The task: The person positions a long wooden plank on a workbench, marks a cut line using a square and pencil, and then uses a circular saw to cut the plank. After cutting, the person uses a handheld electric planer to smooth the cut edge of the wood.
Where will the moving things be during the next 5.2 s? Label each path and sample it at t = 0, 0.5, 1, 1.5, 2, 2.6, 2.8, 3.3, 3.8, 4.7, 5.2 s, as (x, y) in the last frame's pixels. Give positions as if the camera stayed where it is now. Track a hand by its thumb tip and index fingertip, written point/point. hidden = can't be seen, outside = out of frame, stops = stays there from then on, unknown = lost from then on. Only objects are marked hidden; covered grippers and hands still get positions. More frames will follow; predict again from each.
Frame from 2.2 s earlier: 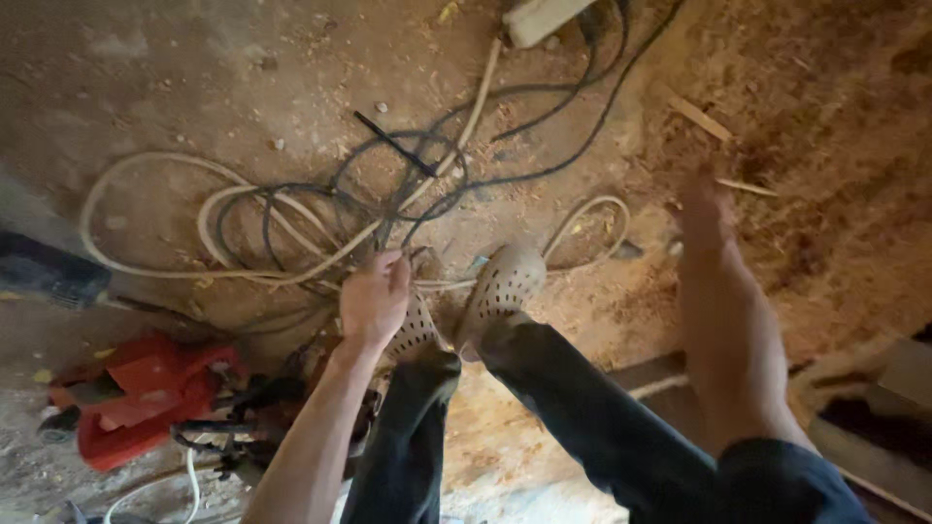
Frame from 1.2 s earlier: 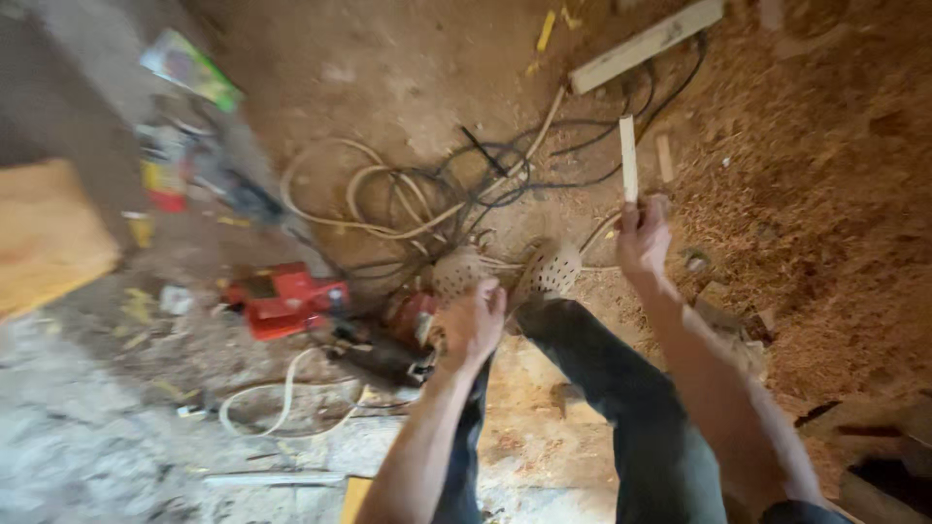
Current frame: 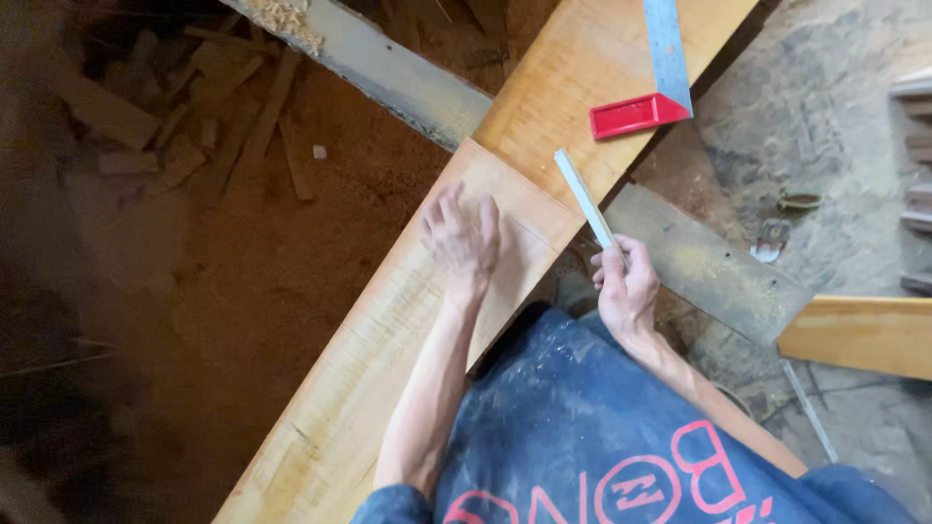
thin white wooden strip: (588, 205) (595, 194) (600, 205) (603, 204) (580, 231) hidden hidden hidden hidden hidden hidden
long pale wooden plank: (342, 415) (342, 415) (342, 415) (326, 399) (317, 391) (322, 416) (348, 420) stops
left hand: (488, 201)/(459, 185) (511, 154)/(451, 146) (500, 158)/(454, 148) (498, 152)/(453, 144) (475, 133)/(450, 149) (478, 135)/(455, 147) (475, 150)/(441, 131) (468, 350)/(436, 344) (577, 487)/(594, 482) (620, 438)/(624, 432) (669, 366)/(673, 358)
right hand: (608, 247)/(608, 242) (593, 244)/(591, 241) (578, 242)/(583, 247) (585, 240)/(582, 243) (593, 267)/(589, 255) (567, 262)/(572, 254) (579, 261)/(582, 252) (550, 342)/(548, 328) (541, 423)/(538, 409) (599, 399)/(600, 399) (619, 384)/(616, 385)

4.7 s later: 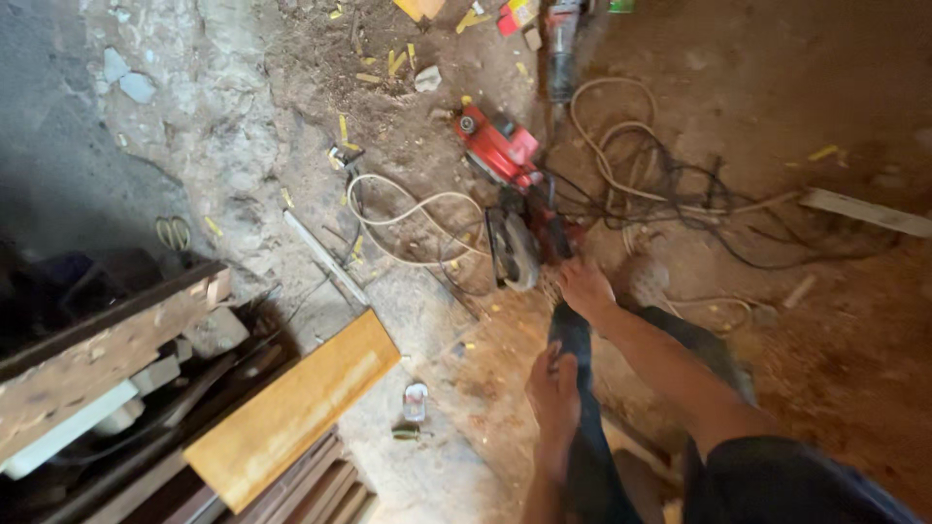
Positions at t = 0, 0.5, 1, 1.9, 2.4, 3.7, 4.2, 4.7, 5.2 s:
red and grey circular saw: (524, 237) (539, 250) (779, 460) outside outside outside outside outside outside
left hand: (568, 357)/(557, 344) (509, 403)/(504, 398) (517, 399)/(513, 374) outside outside outside outside outside outside
right hand: (568, 286)/(564, 276) (544, 307)/(544, 295) outside/(734, 479) outside outside outside outside outside outside

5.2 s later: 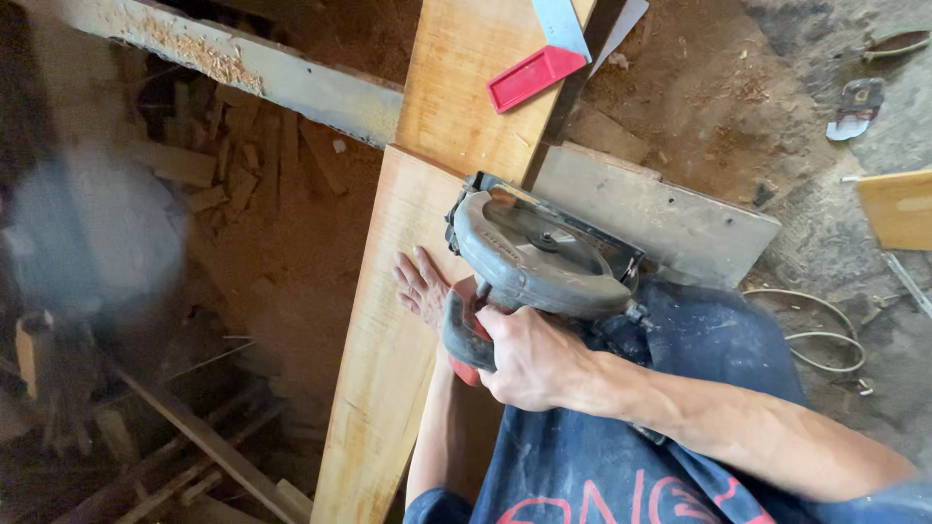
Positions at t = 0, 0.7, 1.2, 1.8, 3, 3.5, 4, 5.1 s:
red and grey circular saw: (527, 269) (524, 264) (515, 259) (501, 252) (461, 235) (448, 233) (428, 221) (400, 206)
left hand: (465, 277)/(414, 251) (463, 278)/(414, 251) (465, 272)/(415, 250) (461, 274)/(416, 250) (424, 271)/(396, 268) (423, 273)/(406, 277) (419, 273)/(417, 277) (423, 258)/(408, 271)
right hand: (476, 357)/(478, 344) (480, 357)/(472, 323) (470, 355)/(471, 324) (456, 345)/(454, 321) (414, 323)/(420, 304) (405, 322)/(416, 299) (389, 309)/(399, 286) (348, 290)/(364, 268)

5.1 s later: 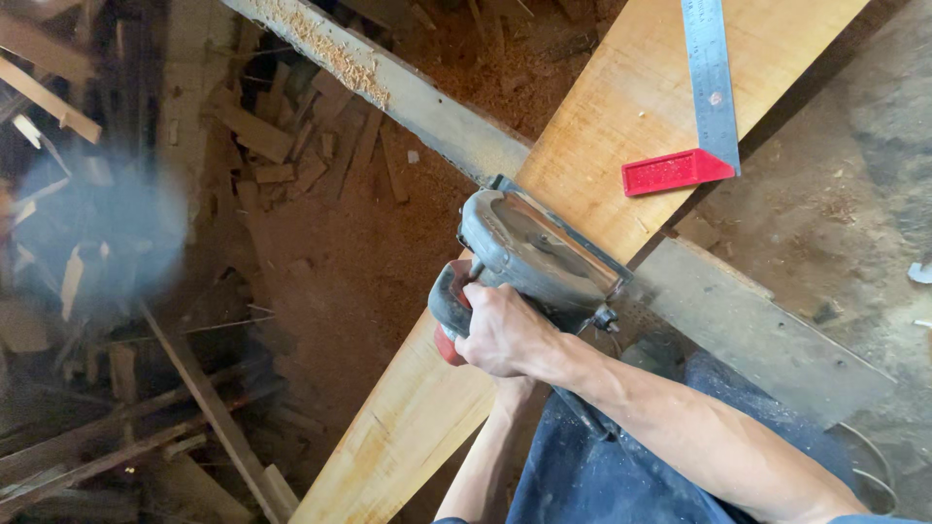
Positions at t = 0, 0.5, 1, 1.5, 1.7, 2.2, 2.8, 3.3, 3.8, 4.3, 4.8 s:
red and grey circular saw: (521, 262) (506, 250) (498, 243) (487, 235) (486, 234) (476, 226) (462, 245) (443, 255) (453, 304) (498, 428) (505, 440)
left hand: (513, 308)/(496, 317) (524, 304)/(493, 307) (539, 319)/(501, 305) (551, 332)/(506, 304) (552, 333)/(506, 300) (552, 333)/(503, 296) (548, 324)/(504, 298) (549, 323)/(504, 293) (529, 318)/(500, 297) (481, 492)/(474, 485) (503, 522)/(483, 478)
right hand: (453, 331)/(468, 310) (440, 311)/(455, 298) (427, 305)/(443, 290) (418, 298)/(430, 287) (421, 300)/(427, 301) (408, 284)/(424, 273) (422, 297)/(436, 270) (424, 299)/(431, 271) (468, 363)/(450, 323) (529, 516)/(489, 480) outside/(492, 500)

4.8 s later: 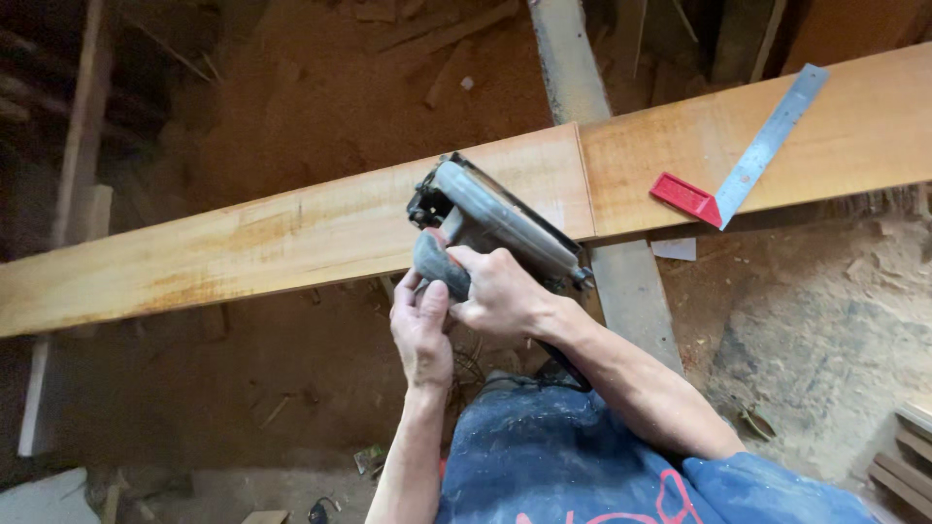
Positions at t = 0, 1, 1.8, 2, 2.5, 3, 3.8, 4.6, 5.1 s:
red and grey circular saw: (488, 233) (542, 178) (528, 198) (533, 193) (563, 179) (572, 167) (576, 169) stops
thin pinkish-brown wooden offcut: (585, 179) (585, 179) (591, 174) (655, 172) (668, 257) stops
left hand: (436, 284)/(428, 260) (464, 177)/(491, 168) (461, 176)/(483, 175) (466, 178)/(486, 177) (507, 166)/(517, 163) (533, 150)/(535, 155) (547, 151)/(549, 152) (550, 154)/(560, 138) (549, 156)/(556, 140)
right hand: (449, 300)/(441, 265) (476, 231)/(483, 180) (596, 192)/(593, 204) (664, 200)/(647, 208) (613, 322)/(610, 316) (602, 244)/(569, 259) (575, 247)/(582, 266) (587, 252)/(594, 257) (588, 247)/(604, 246)

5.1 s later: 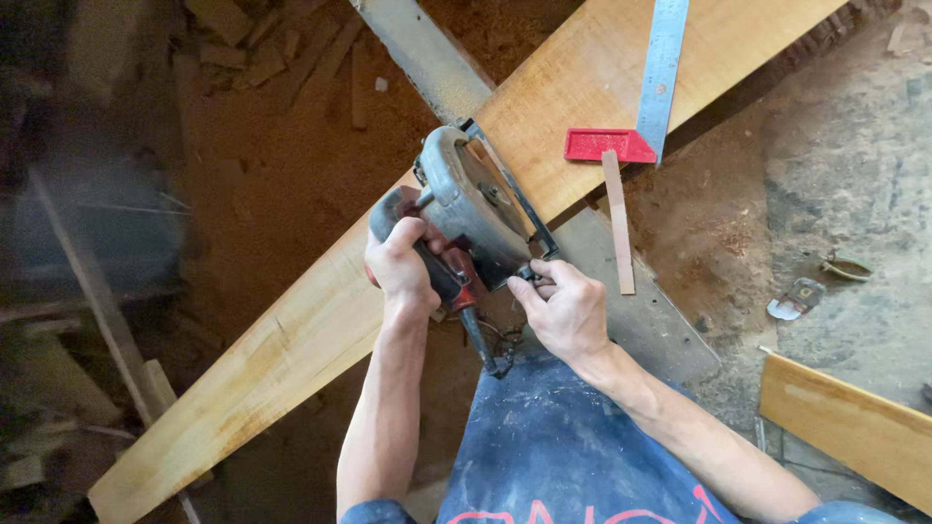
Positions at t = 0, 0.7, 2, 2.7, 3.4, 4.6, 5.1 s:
red and grey circular saw: (462, 214) (447, 222) (466, 206) (439, 162) (427, 148) (374, 269) outside
left hand: (419, 223)/(420, 198) (423, 214)/(415, 198) (449, 267)/(426, 259) (454, 271)/(417, 258) (465, 272)/(414, 252) (454, 400)/(448, 393) (522, 481)/(521, 478)
right hand: (514, 281)/(534, 264) (509, 284)/(537, 263) (386, 251)/(409, 233) (355, 216)/(386, 186) (348, 198)/(370, 164) (402, 283)/(429, 285) outside

